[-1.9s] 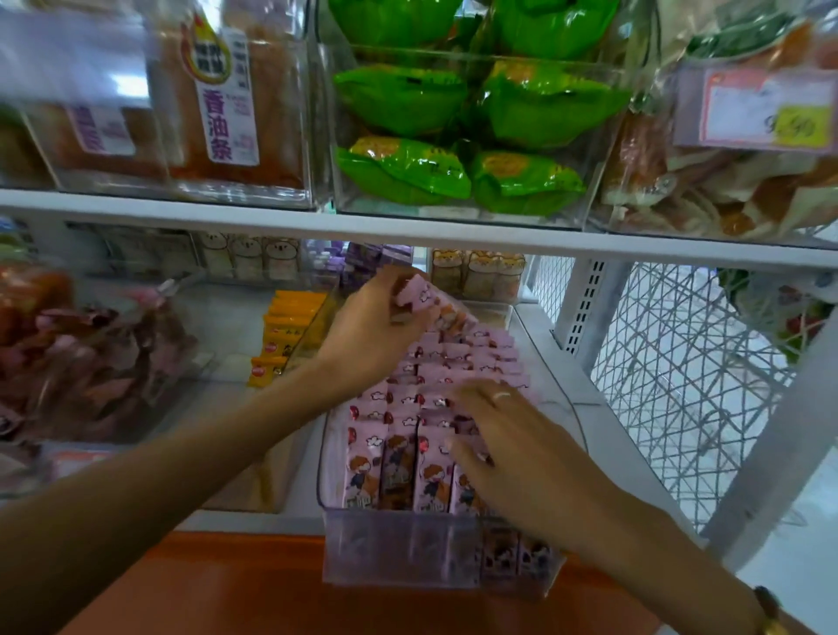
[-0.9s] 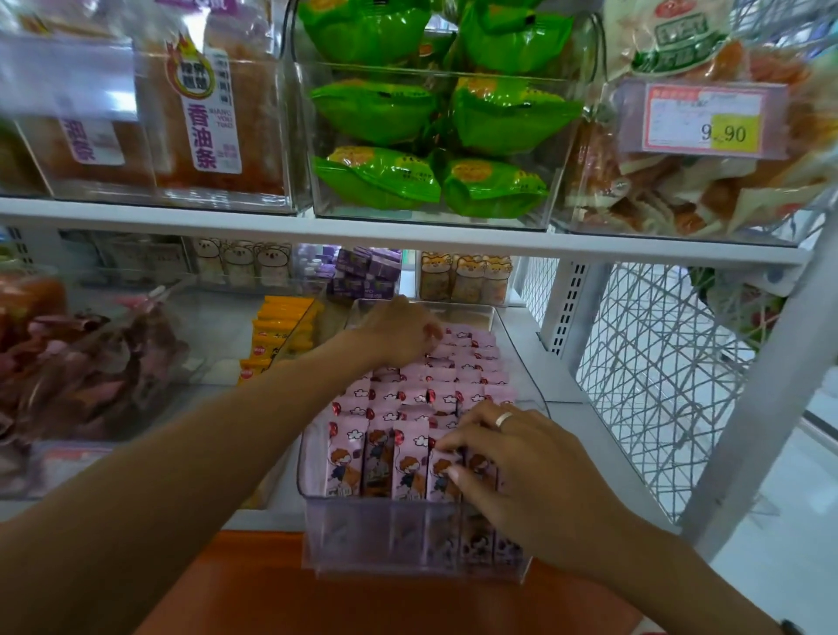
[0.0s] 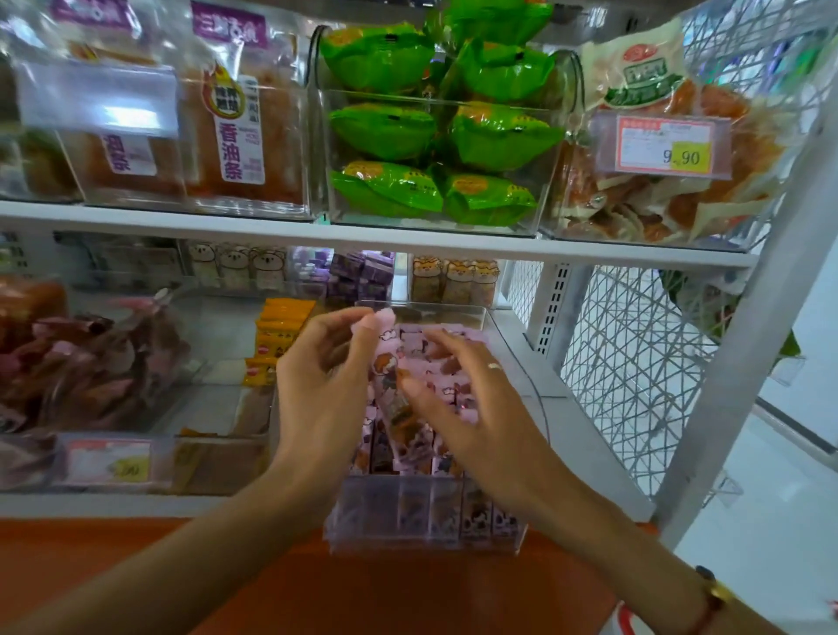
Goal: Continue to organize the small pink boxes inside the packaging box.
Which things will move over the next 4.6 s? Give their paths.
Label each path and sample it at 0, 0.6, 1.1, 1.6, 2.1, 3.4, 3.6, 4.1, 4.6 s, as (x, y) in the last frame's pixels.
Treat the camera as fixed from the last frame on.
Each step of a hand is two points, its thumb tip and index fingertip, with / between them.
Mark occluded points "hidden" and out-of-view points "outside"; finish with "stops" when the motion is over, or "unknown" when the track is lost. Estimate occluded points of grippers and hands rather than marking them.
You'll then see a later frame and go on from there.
small pink snack pack: (397, 393) (429, 335) (434, 388) (440, 356) (441, 352) (401, 363) (378, 327) (421, 328) hidden
left hand: (379, 313)/(378, 306) (419, 376)/(407, 343) (424, 378)/(427, 377) (438, 383)/(415, 309) (429, 362)/(423, 352) (413, 377)/(406, 335) (388, 336)/(364, 295) (435, 341)/(437, 310) (442, 345)/(427, 355)
right hand: (403, 378)/(415, 327) (421, 355)/(419, 351) (440, 358)/(421, 358) (463, 338)/(439, 345) (460, 340)/(447, 327) (439, 380)/(428, 334) (438, 427)/(435, 361) (457, 413)/(428, 382) (517, 373)/(513, 350)

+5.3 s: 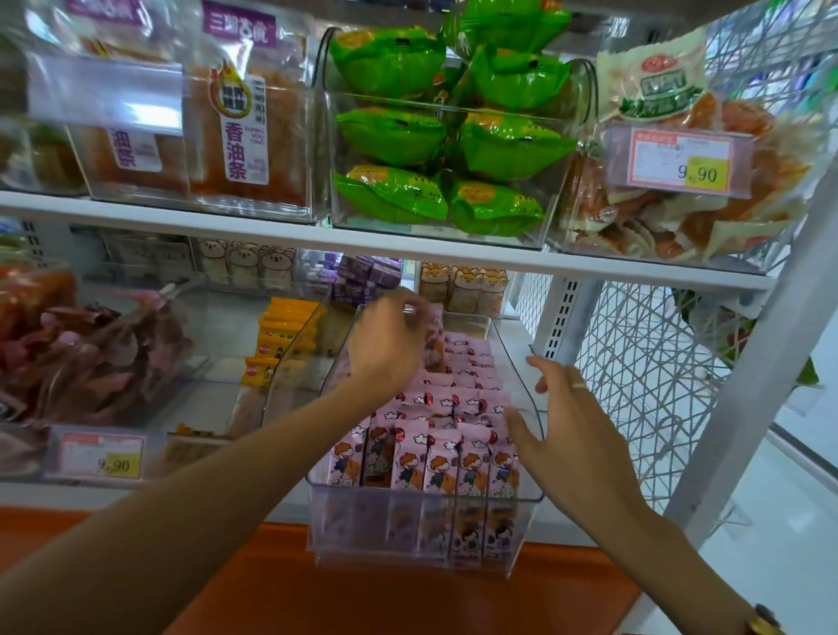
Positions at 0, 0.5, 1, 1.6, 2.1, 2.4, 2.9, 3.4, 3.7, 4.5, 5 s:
small pink snack pack: (433, 339) (399, 375) (427, 365) (425, 413) (421, 373) (420, 373) (438, 357) (451, 376) (398, 333) (426, 321) (439, 355)
left hand: (421, 305)/(425, 304) (393, 327)/(396, 315) (428, 403)/(415, 353) (423, 397)/(427, 419) (417, 402)/(419, 358) (415, 399)/(418, 352) (419, 363)/(403, 312) (438, 409)/(443, 366) (423, 374)/(420, 355) (416, 310)/(405, 285) (442, 355)/(436, 346)
right hand: (502, 400)/(520, 353) (382, 391)/(384, 355) (411, 386)/(421, 365) (442, 371)/(427, 389) (418, 415)/(429, 357) (418, 413)/(428, 361) (467, 367)/(446, 366) (458, 369)/(468, 321) (427, 392)/(433, 351) (423, 447)/(410, 395) (449, 453)/(431, 429)

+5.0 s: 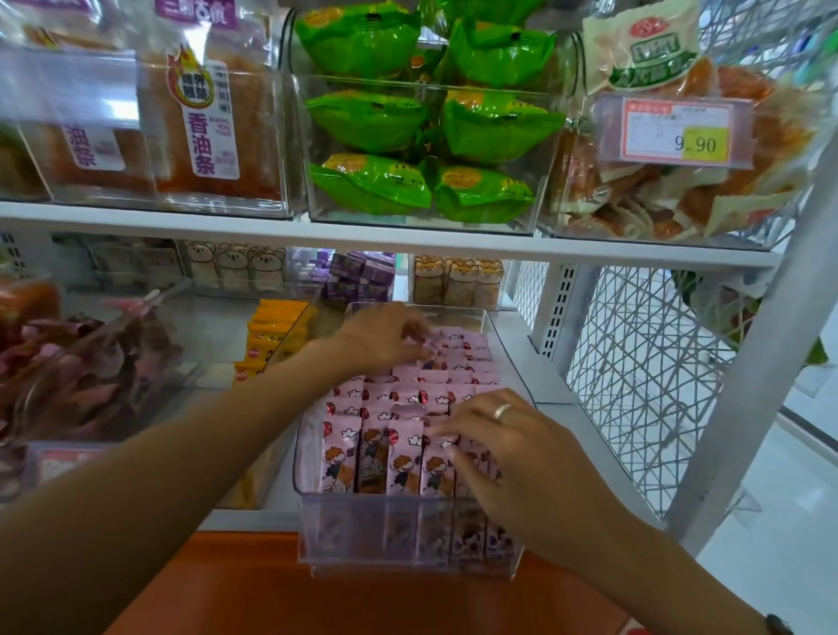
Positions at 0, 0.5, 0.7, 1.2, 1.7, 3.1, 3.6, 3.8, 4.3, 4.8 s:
small pink snack pack: hidden hidden (429, 345) (396, 366) (417, 355) (408, 376) (418, 382) (410, 375) (390, 359) (382, 336)
left hand: (436, 351)/(429, 342) (449, 364)/(444, 356) (434, 324)/(435, 323) (378, 326)/(387, 318) (407, 394)/(399, 355) (411, 394)/(395, 316) (404, 408)/(399, 349) (415, 406)/(412, 342) (383, 362)/(370, 322) (391, 340)/(372, 304)
right hand: (445, 454)/(425, 430) (452, 445)/(435, 438) (452, 438)/(436, 432) (371, 397)/(384, 338) (407, 372)/(399, 358) (449, 360)/(440, 367) (457, 395)/(460, 346) (428, 403)/(451, 323) (424, 399)/(432, 351) (418, 389)/(411, 371)

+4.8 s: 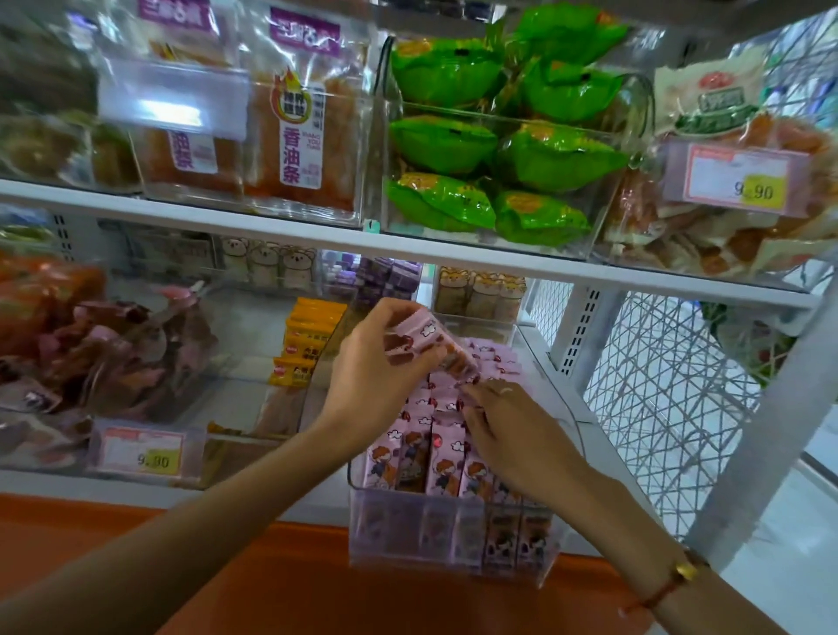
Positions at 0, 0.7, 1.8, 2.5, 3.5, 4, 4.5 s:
small pink snack pack: hidden hidden (438, 380) (488, 384) (485, 419) (481, 402) (483, 389)
left hand: (445, 349)/(428, 314) (475, 382)/(471, 382) (415, 319)/(420, 318) (497, 432)/(468, 365) (499, 411)/(498, 454) (465, 393)/(477, 411) (480, 415)/(472, 382)
right hand: (461, 397)/(451, 379) (473, 455)/(459, 408) (473, 421)/(470, 380) (484, 376)/(473, 370) (506, 374)/(489, 387) (507, 369)/(517, 375) (499, 385)/(491, 369)

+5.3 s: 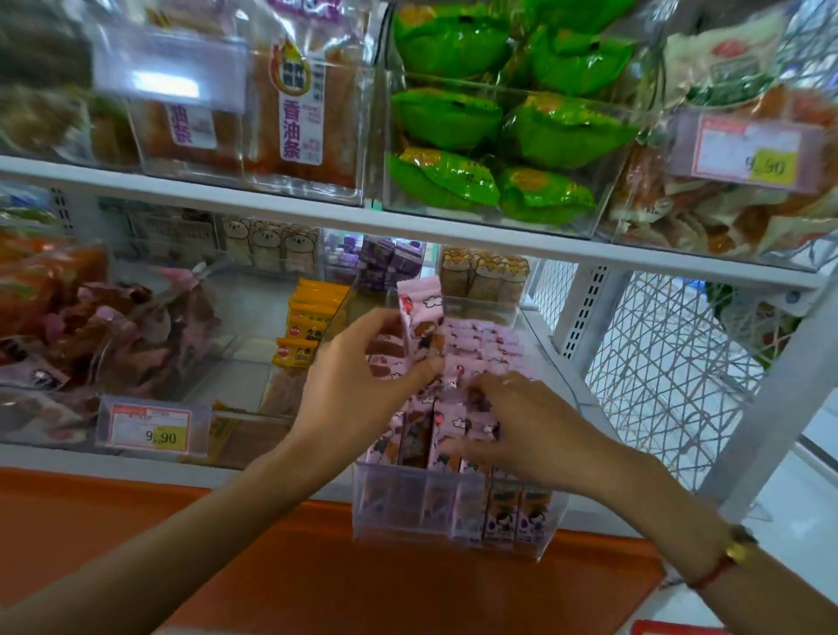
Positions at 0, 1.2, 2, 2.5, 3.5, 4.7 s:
small pink snack pack: (423, 325) (476, 315) (475, 374) hidden hidden hidden
small pink snack pack: hidden hidden hidden hidden (448, 333) (493, 363)
left hand: (446, 358)/(431, 326) (496, 342)/(475, 286) (485, 388)/(476, 354) (494, 378)/(495, 362) (429, 282)/(430, 284) (474, 393)/(477, 360)
right hand: (438, 449)/(453, 395) (468, 453)/(456, 404) (471, 451)/(458, 404) (477, 451)/(463, 409) (492, 404)/(480, 374) (507, 360)/(497, 338)

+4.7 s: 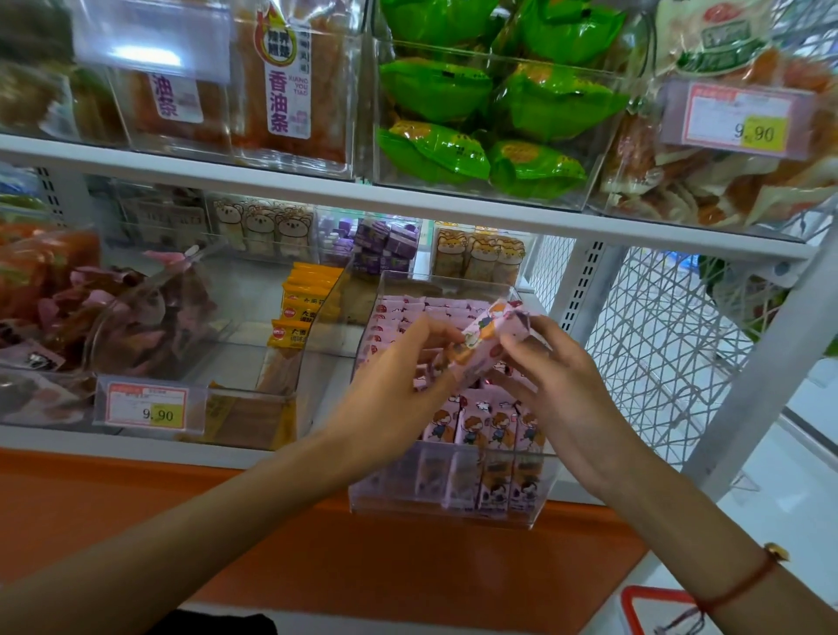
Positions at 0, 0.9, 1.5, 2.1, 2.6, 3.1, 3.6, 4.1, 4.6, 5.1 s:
small pink snack pack: (484, 336) (480, 381) (475, 351) (482, 347) (484, 342) (513, 334) (474, 360) (474, 380) hidden hidden
small pink snack pack: hidden hidden hidden hidden hidden (469, 443) (469, 443) (469, 443) (468, 434) (492, 352)
left hand: (466, 365)/(469, 334) (478, 347)/(477, 383) (466, 352)/(464, 336) (468, 369)/(465, 326) (475, 359)/(475, 320) (462, 403)/(472, 365) (455, 398)/(463, 350) (456, 390)/(464, 354) (463, 392)/(469, 376) (469, 353)/(478, 323)
right hand: (498, 333)/(489, 313) (486, 346)/(474, 346) (494, 343)/(495, 326) (475, 372)/(483, 323) (503, 367)/(505, 318) (514, 325)/(541, 295) (452, 375)/(452, 348) (470, 377)/(454, 376) (458, 428)/(465, 385) (516, 311)/(522, 298)

